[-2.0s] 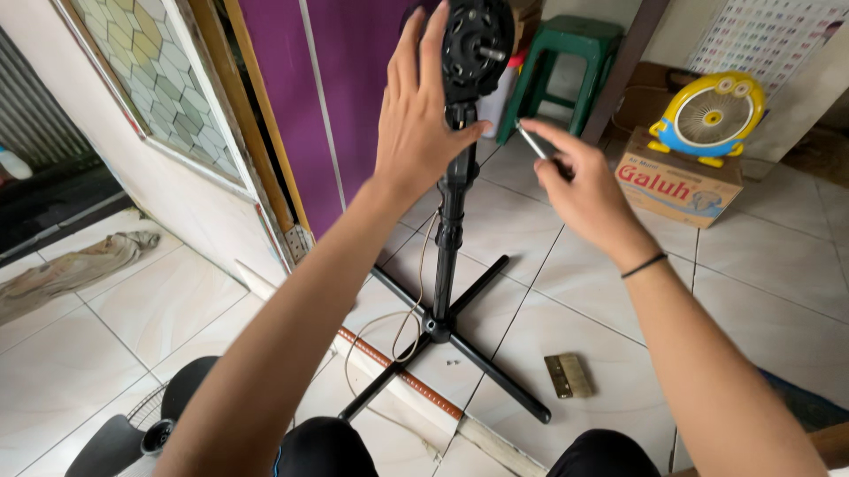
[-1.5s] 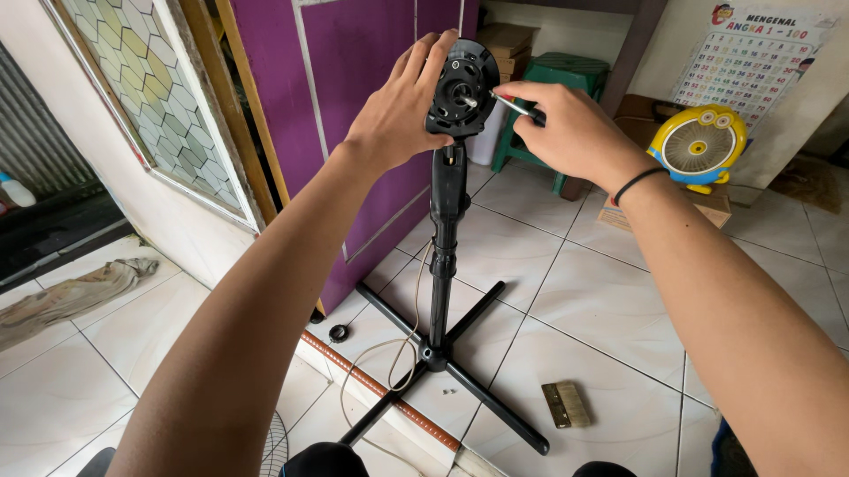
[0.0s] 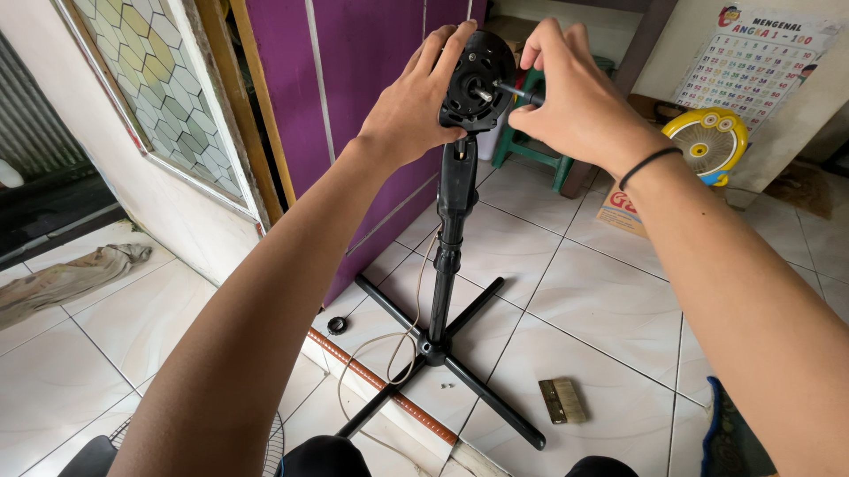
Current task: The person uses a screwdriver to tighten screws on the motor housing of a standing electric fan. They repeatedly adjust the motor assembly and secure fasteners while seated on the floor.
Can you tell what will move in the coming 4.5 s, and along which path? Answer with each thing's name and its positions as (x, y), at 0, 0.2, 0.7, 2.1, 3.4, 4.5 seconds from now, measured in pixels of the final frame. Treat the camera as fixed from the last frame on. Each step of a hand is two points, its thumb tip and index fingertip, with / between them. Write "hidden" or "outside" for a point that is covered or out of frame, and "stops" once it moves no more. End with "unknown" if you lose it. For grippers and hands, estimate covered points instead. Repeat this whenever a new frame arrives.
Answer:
left hand: (458, 139)/(469, 21) (459, 139)/(468, 21) (463, 136)/(472, 23) (466, 130)/(465, 23) (464, 131)/(462, 28) (465, 128)/(460, 35)
right hand: (519, 114)/(532, 59) (531, 104)/(538, 69) (532, 111)/(533, 90) (541, 90)/(548, 73) (544, 105)/(556, 83) (538, 95)/(558, 94)

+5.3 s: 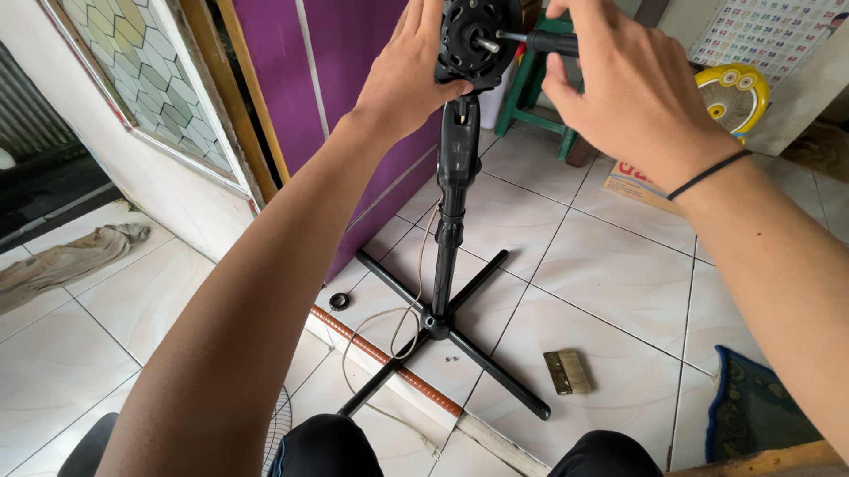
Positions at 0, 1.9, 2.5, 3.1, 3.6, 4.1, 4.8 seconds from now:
right hand: (556, 58)/(565, 18) (560, 14)/(577, 20) (556, 50)/(584, 38) (549, 51)/(571, 34) (557, 61)/(572, 37) (549, 46)/(572, 63) (546, 40)/(567, 46)

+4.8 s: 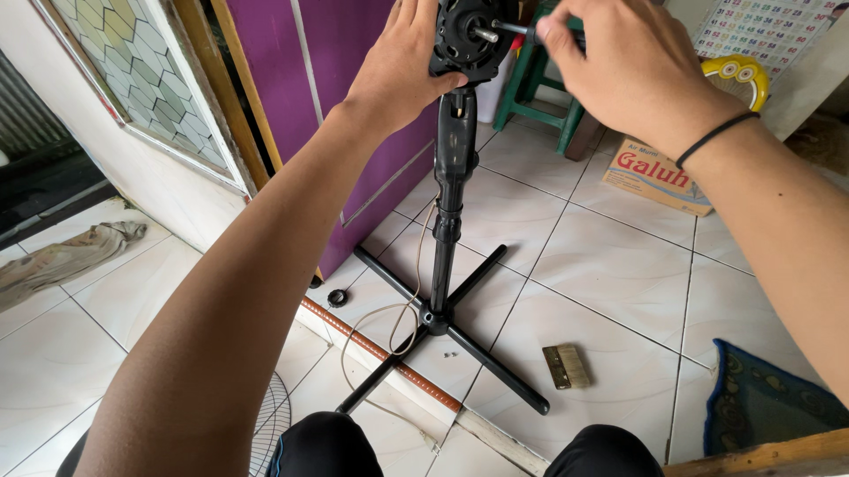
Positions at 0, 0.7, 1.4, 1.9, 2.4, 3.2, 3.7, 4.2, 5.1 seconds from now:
black-handled screwdriver: (533, 32) (532, 31) (536, 35) (526, 35) (525, 33) (510, 27) hidden hidden (499, 297)
black standing fan with bare motor head: (471, 30) (472, 31) (472, 29) (470, 30) (472, 33) (474, 30) (472, 49) (467, 61) hidden
left hand: (461, 83)/outside (461, 82)/outside (462, 81)/outside (459, 81)/outside (462, 83)/outside (462, 81)/outside (467, 74)/(447, 40) (460, 81)/(438, 48) (445, 292)/(428, 251)
right hand: (545, 32)/(567, 38) (538, 42)/(570, 38) (544, 41)/(573, 37) (538, 54)/(579, 56) (539, 58)/(557, 30) (541, 50)/(547, 37) unknown

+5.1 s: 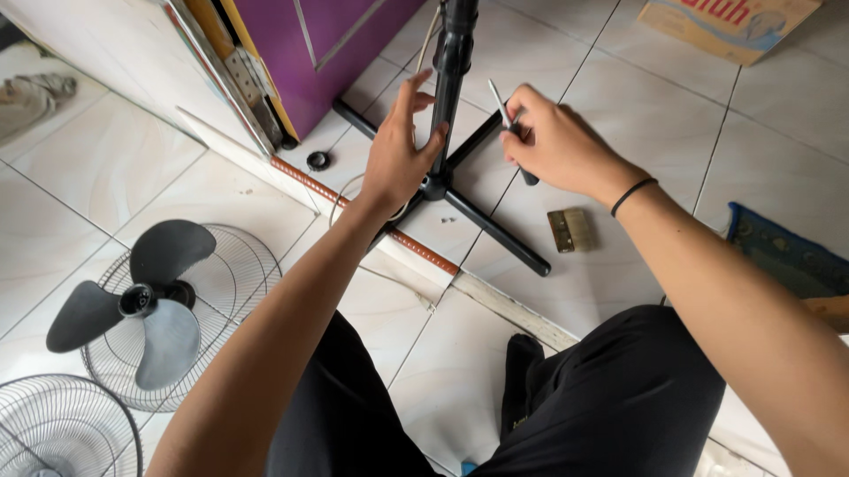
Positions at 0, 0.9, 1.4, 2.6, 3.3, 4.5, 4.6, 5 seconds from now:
black-handled screwdriver: (513, 130) (489, 193) (490, 196) (473, 171) (457, 151) (468, 146) stops
small metal screw: (443, 220) hidden hidden (446, 132) (434, 113) stops
left hand: (447, 127)/(426, 71) (441, 221)/(434, 210) (435, 230)/(432, 218) (437, 134)/(442, 132) (426, 114)/(434, 111) (427, 110)/(434, 119) (426, 111)/(433, 116) (423, 115)/(431, 113)
right hand: (503, 137)/(515, 123) (486, 203)/(492, 193) (492, 206)/(492, 194) (464, 179)/(467, 157) (452, 170)/(442, 108) (456, 160)/(443, 119) (456, 156)/(443, 117) (459, 152)/(444, 118)

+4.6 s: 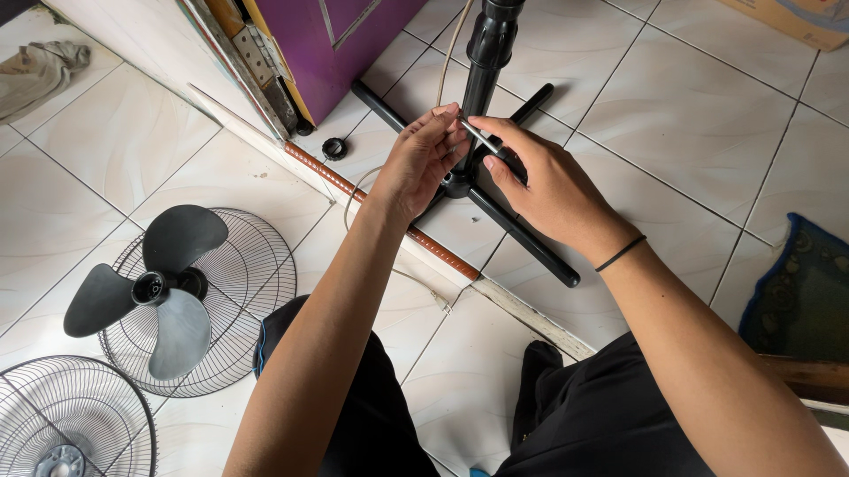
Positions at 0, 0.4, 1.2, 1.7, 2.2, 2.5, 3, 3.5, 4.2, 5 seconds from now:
black-handled screwdriver: (499, 151) (501, 148) (502, 150) (506, 146) (508, 157) (518, 139) outside outside outside outside
small metal screw: (458, 117) (459, 114) (461, 117) (467, 113) (472, 120) (483, 106) outside outside outside outside
left hand: (451, 108)/(459, 113) (447, 111)/(457, 109) (452, 108)/(459, 115) (459, 111)/(467, 120) (462, 124)/(471, 127) (472, 105)/(476, 111) outside unknown
right hand: (484, 163)/(471, 118) (488, 160)/(473, 118) (488, 159)/(474, 119) (491, 154)/(477, 110) (496, 167)/(483, 116) (510, 148)/(496, 97) outside outside outside outside

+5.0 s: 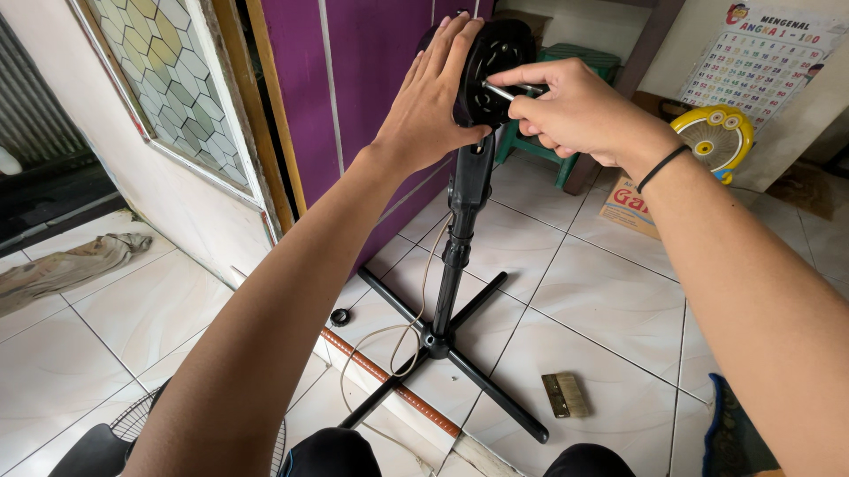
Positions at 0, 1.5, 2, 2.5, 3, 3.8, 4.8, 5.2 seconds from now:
black-handled screwdriver: (511, 97) (532, 94) (533, 84) (531, 88) (532, 86) (531, 90) stops
right hand: (515, 114)/(489, 83) (525, 109)/(540, 83) (536, 98)/(545, 81) (536, 102)/(551, 86) (538, 102)/(553, 79) (543, 85)/(556, 99) (526, 96)/(537, 106) (532, 91)/(536, 108)

